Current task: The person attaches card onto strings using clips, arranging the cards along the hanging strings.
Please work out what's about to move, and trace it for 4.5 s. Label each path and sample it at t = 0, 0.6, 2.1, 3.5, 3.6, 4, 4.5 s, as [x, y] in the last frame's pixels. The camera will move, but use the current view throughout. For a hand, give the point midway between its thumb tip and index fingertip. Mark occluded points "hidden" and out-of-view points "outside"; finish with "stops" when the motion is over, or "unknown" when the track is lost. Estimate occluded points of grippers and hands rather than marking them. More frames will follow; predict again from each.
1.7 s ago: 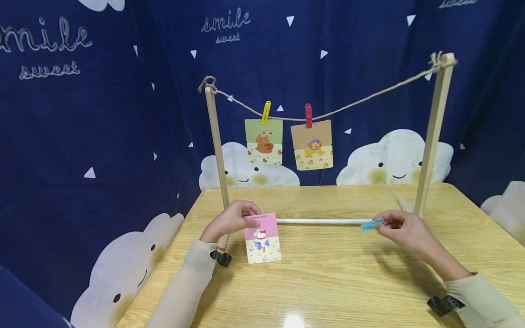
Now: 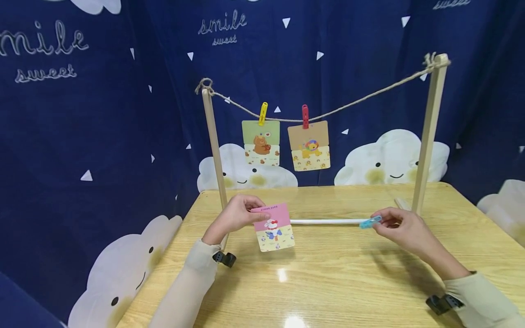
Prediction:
pink cartoon card: [273, 228] [276, 223] [302, 212] [326, 207] [328, 205] [333, 196] [341, 185]
light blue clothespin: [370, 222] [369, 221] [377, 211] [384, 167] [383, 161] [383, 145] [375, 118]
left hand: [271, 215] [274, 210] [302, 200] [325, 192] [327, 190] [331, 182] [338, 171]
right hand: [374, 223] [373, 221] [381, 210] [389, 164] [389, 159] [389, 142] [381, 115]

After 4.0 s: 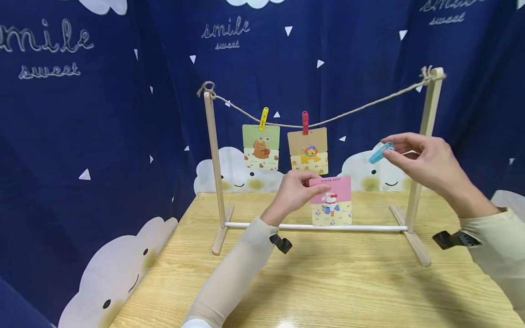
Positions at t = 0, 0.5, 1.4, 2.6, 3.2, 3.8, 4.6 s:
pink cartoon card: [331, 201] [339, 190] [359, 168] [359, 152] [357, 147] [358, 146] [351, 146]
light blue clothespin: [381, 152] [373, 126] [358, 95] [358, 103] [358, 111] [360, 113] [360, 115]
left hand: [329, 188] [336, 177] [357, 156] [357, 138] [356, 132] [357, 130] [345, 127]
right hand: [386, 149] [379, 123] [363, 88] [363, 95] [362, 103] [360, 105] [360, 107]

